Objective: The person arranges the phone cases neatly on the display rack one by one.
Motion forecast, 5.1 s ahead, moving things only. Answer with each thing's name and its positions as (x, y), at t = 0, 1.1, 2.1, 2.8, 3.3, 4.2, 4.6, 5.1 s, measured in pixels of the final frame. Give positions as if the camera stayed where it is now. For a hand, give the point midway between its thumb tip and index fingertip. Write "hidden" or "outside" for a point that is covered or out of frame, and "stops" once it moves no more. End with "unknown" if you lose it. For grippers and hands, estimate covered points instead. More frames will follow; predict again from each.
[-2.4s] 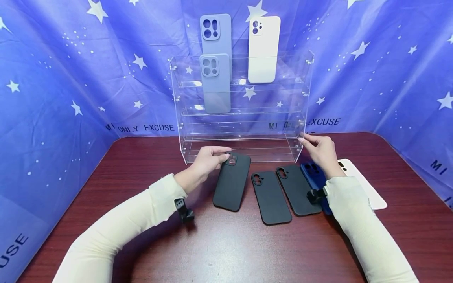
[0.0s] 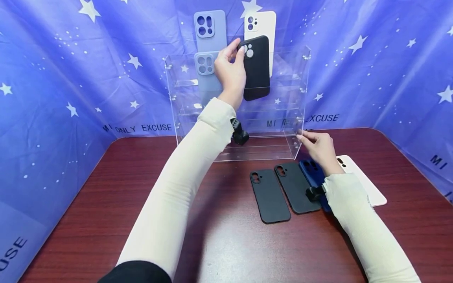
black phone case with square camera cutout: (256, 68) (259, 81) stops
cream white phone case: (364, 181) (364, 181) (364, 181) (364, 181) (364, 181) (364, 181) (364, 181) (352, 182)
left hand: (245, 41) (250, 54) (191, 123) (180, 146) (183, 148) stops
right hand: (302, 133) (302, 133) (302, 134) (302, 134) (305, 135) (346, 163) (350, 162) (347, 165)

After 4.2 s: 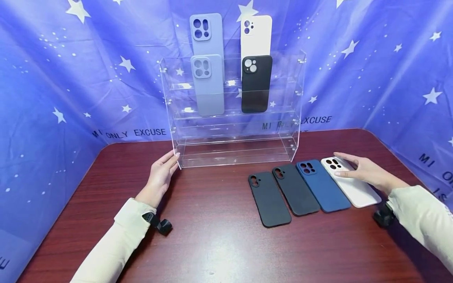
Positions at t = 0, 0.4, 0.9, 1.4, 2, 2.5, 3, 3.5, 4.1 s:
cream white phone case: (350, 182) (350, 182) (350, 183) (351, 182) (351, 180) (342, 159) (286, 116) (237, 96) (214, 94)
right hand: (341, 163) (344, 163) (342, 165) (341, 162) (341, 155) (340, 130) (298, 91) (252, 70) (229, 70)

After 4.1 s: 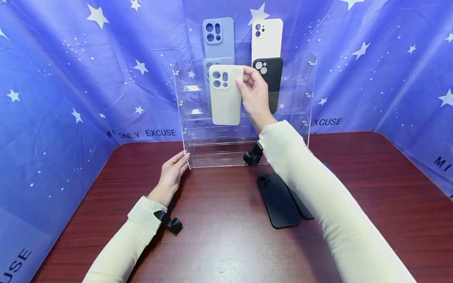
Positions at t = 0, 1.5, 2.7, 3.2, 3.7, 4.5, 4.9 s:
cream white phone case: (226, 95) (218, 117) stops
right hand: (240, 72) (230, 100) (252, 107) (297, 135) (320, 161) (326, 169) (323, 173)

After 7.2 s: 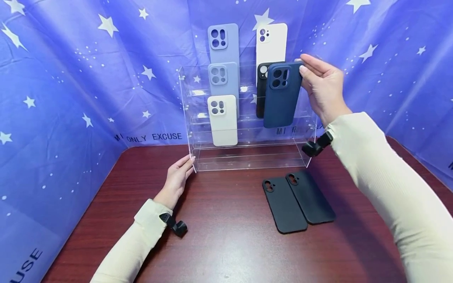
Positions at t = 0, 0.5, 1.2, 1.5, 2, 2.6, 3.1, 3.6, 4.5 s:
navy blue phone case: (282, 95) (274, 106) (273, 118) (273, 116) stops
right hand: (305, 59) (291, 76) (291, 91) (290, 90) (303, 100) (311, 161) (304, 175) (301, 182) (300, 179)

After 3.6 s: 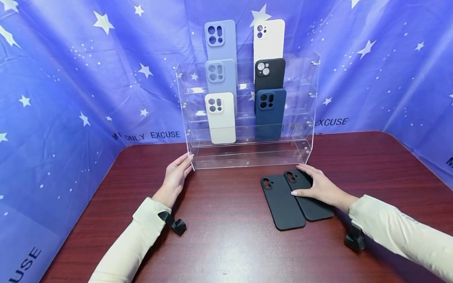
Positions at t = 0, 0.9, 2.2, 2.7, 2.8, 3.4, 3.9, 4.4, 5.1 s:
black phone case with oval camera cutout: (309, 195) (309, 193) (274, 154) (234, 130) (231, 129) (222, 138) (222, 146) stops
right hand: (299, 180) (298, 177) (281, 123) (247, 102) (243, 102) (231, 113) (229, 124) (228, 129) (231, 126)

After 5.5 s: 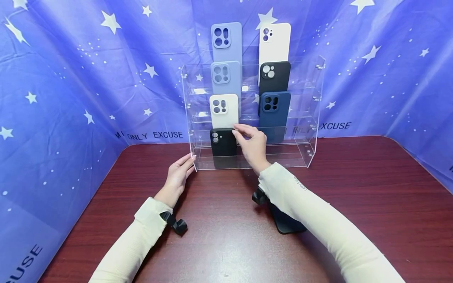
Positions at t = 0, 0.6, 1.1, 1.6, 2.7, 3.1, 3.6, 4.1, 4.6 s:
black phone case with oval camera cutout: (285, 219) (285, 219) (285, 219) (285, 205) (284, 205) (286, 204) (286, 196) (288, 162) (283, 125)
right hand: (237, 127) (261, 143) (283, 172) (280, 182) (277, 186) (279, 180) (286, 165) (294, 131) (298, 101)

